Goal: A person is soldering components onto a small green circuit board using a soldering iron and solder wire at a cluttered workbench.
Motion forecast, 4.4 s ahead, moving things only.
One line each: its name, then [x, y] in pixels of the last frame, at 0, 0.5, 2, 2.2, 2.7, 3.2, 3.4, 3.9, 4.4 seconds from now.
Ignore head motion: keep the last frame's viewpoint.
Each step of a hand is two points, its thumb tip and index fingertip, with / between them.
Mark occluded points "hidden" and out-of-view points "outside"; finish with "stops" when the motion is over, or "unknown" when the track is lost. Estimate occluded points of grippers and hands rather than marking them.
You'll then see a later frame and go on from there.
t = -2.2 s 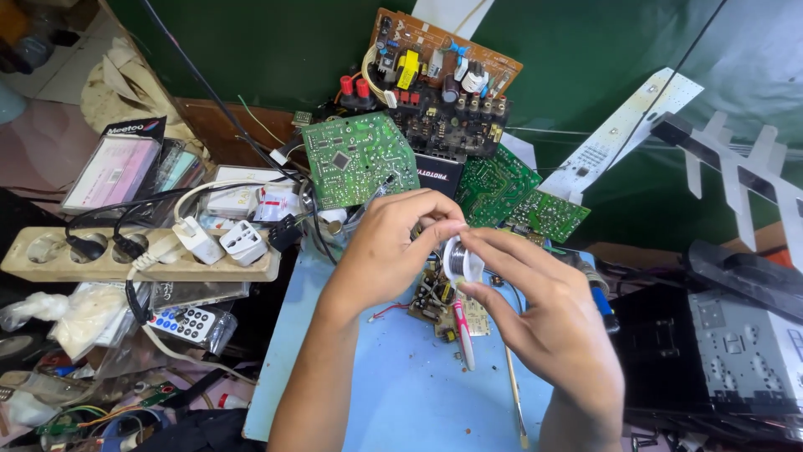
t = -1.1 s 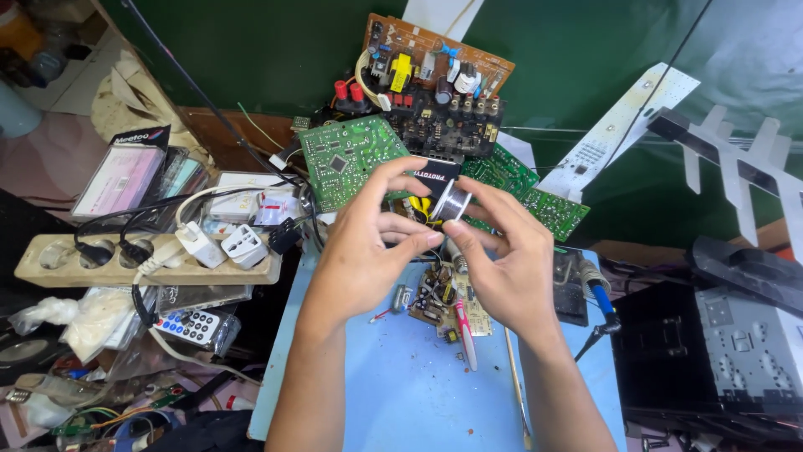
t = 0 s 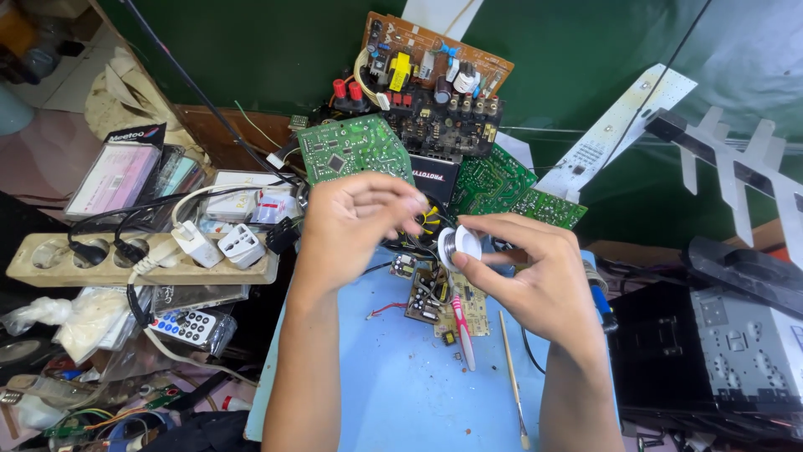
white spool of solder wire: [459, 249] [479, 194] [478, 191] [490, 192] [472, 199] [435, 191] [414, 185] [427, 245] [365, 235]
left hand: [424, 210]/[422, 208] [446, 246]/[450, 235] [460, 208]/[467, 204] [474, 228]/[476, 215] [455, 211]/[456, 203] [421, 175]/[422, 173] [402, 168]/[401, 163] [435, 172]/[432, 172] [362, 157]/[359, 154]
right hand: [455, 254]/[457, 221] [484, 202]/[493, 172] [478, 205]/[490, 170] [504, 203]/[513, 168] [488, 206]/[490, 174] [441, 212]/[465, 179] [407, 260]/[413, 238] [416, 314]/[416, 284] [414, 314]/[412, 288]

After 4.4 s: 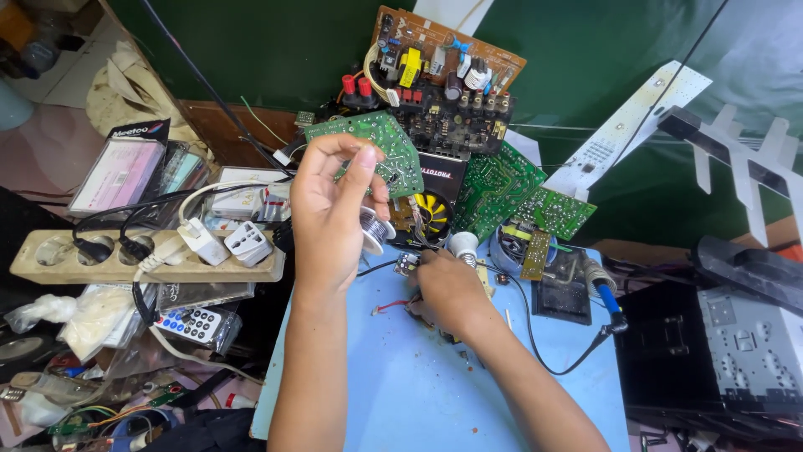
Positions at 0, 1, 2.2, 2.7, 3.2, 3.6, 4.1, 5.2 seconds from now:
white spool of solder wire: [374, 231] [361, 232] hidden [361, 250] [441, 247] [425, 292] [393, 303] [404, 290]
small green circuit board with red wire: [423, 305] [428, 285] [426, 281] [413, 309] [425, 304] stops
left hand: [371, 152]/[368, 149] [349, 151]/[348, 149] [384, 205]/[388, 207] [356, 164]/[358, 163] [457, 201]/[455, 198] [353, 230]/[343, 225] [194, 222]/[149, 206] [205, 225]/[175, 215]
right hand: [419, 311]/[417, 285] [421, 288]/[419, 253] [429, 272]/[431, 249] [410, 302]/[406, 280] [412, 272]/[417, 184] [407, 299]/[405, 290] [380, 309]/[378, 303] [392, 290]/[391, 289]

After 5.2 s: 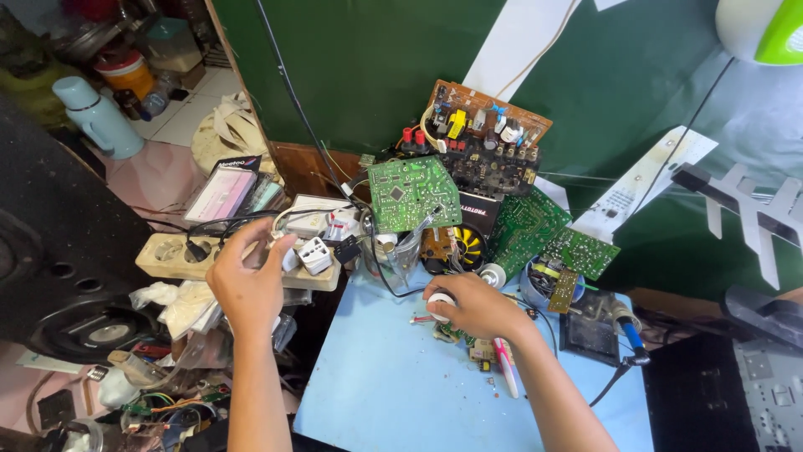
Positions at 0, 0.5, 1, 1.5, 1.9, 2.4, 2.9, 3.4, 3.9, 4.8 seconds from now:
white spool of solder wire: [440, 305] [442, 303] [482, 267] [516, 245] [510, 247] [517, 240] [504, 227] [493, 229] [521, 235] [509, 248]
left hand: [291, 234]/[271, 225] [290, 234]/[275, 226] [450, 255]/[440, 246] [525, 223]/[526, 216] [503, 205]/[503, 198] [524, 226]/[527, 212] [502, 196]/[509, 191] [493, 197]/[497, 198] [501, 218]/[500, 212] [474, 203]/[482, 200]
right hand: [430, 304]/[429, 304] [434, 301]/[433, 301] [466, 280]/[467, 261] [497, 246]/[510, 228] [491, 249]/[504, 229] [508, 234]/[537, 214] [486, 238]/[517, 195] [475, 247]/[496, 213] [493, 245]/[521, 215] [502, 260]/[506, 238]

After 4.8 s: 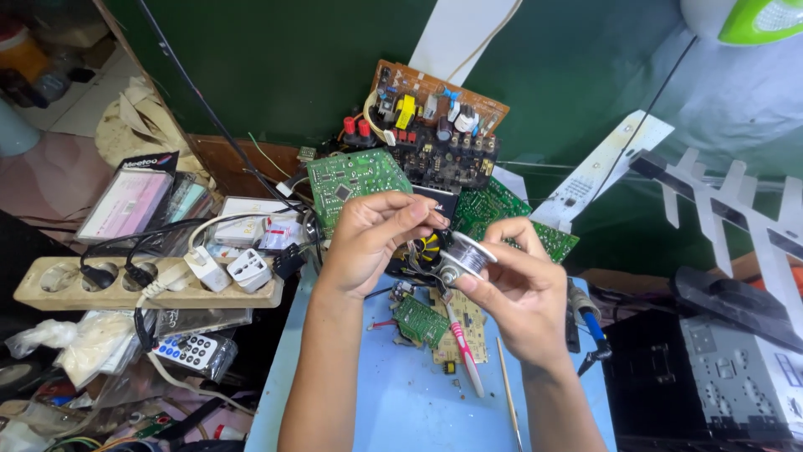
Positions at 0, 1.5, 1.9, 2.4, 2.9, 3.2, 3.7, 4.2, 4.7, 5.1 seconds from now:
white spool of solder wire: [467, 257] [456, 224] [462, 227] [458, 223] [455, 219] [468, 243] [454, 246] [450, 247] [447, 246] [436, 246]
blue soldering iron: [591, 323] [591, 323] [591, 323] [591, 323] [591, 323] [592, 326] [593, 332] [587, 334] [588, 340] [583, 344]
left hand: [426, 205]/[435, 201] [446, 189]/[461, 189] [465, 197]/[474, 190] [464, 205]/[464, 196] [460, 202]/[463, 194] [476, 222]/[481, 217] [467, 226]/[474, 223] [462, 226]/[470, 222] [460, 226]/[469, 222] [443, 223]/[452, 223]
right hand: [459, 272]/[463, 246] [451, 246]/[471, 196] [453, 243]/[470, 207] [458, 241]/[492, 210] [449, 249]/[477, 202] [490, 285]/[516, 239] [582, 346]/[598, 332] [586, 378]/[596, 337] [586, 336]/[593, 330] [577, 340]/[586, 338]

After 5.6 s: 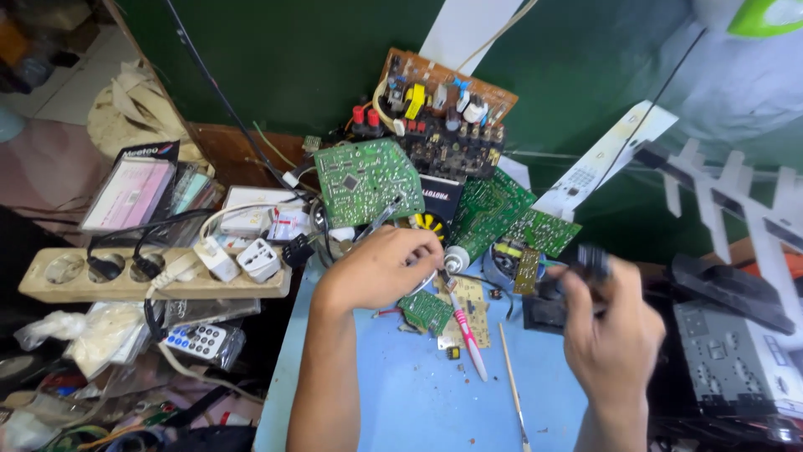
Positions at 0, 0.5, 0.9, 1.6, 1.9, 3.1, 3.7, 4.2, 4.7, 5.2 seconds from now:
blue soldering iron: [575, 270] [529, 277] [552, 236] [574, 215] [564, 210] [548, 208] [546, 212] [554, 216] [513, 244] [487, 242]
left hand: [435, 253]/[436, 267] [433, 252]/[431, 267] [410, 235]/[404, 250] [427, 269]/[428, 268] [430, 264]/[431, 261] [454, 275]/[456, 262] [455, 277]/[459, 268] [448, 274]/[451, 264] [450, 273]/[453, 266] [432, 282]/[425, 286]
right hand: [578, 271]/[572, 262] [534, 220]/[530, 240] [571, 207]/[566, 210] [575, 203]/[571, 200] [574, 199]/[569, 198] [534, 199]/[540, 199] [538, 199]/[544, 198] [540, 201]/[544, 202] [501, 245]/[502, 239] [472, 253]/[480, 245]

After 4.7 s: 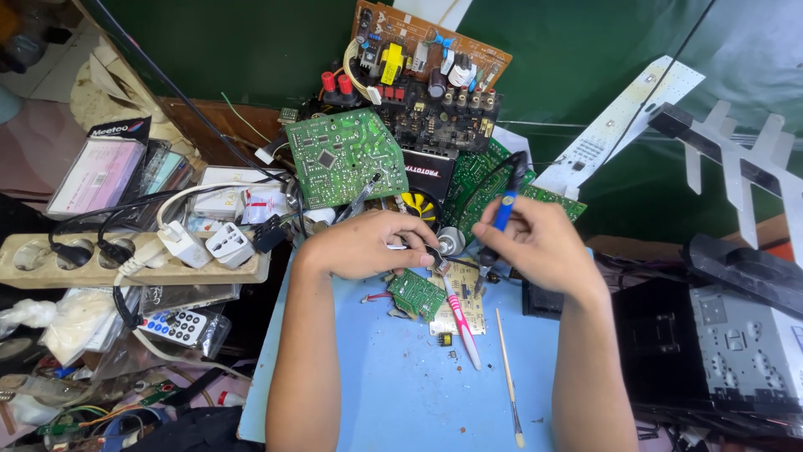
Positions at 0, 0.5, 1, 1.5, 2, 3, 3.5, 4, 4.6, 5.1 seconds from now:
white spool of solder wire: [398, 244] [396, 250] [424, 251] [410, 277] [401, 273] [386, 271] [386, 272] [382, 280] stops
blue soldering iron: [499, 226] [473, 223] [482, 223] [493, 218] [494, 212] [475, 204] [469, 210] [464, 219] stops
left hand: [428, 258]/[435, 250] [413, 267]/[406, 271] [438, 258]/[442, 271] [421, 268]/[419, 267] [410, 256]/[411, 256] [405, 265]/[396, 262] [397, 271]/[397, 268] [398, 279]/[397, 277] [401, 273]/[395, 279] [398, 265]/[397, 270]
right hand: [488, 226]/[489, 220] [457, 235]/[467, 225] [469, 230]/[479, 221] [481, 224]/[489, 216] [478, 218]/[486, 206] [460, 203]/[465, 212] [453, 206]/[456, 219] [454, 233]/[453, 215] [451, 227]/[455, 209] [451, 225]/[458, 207]

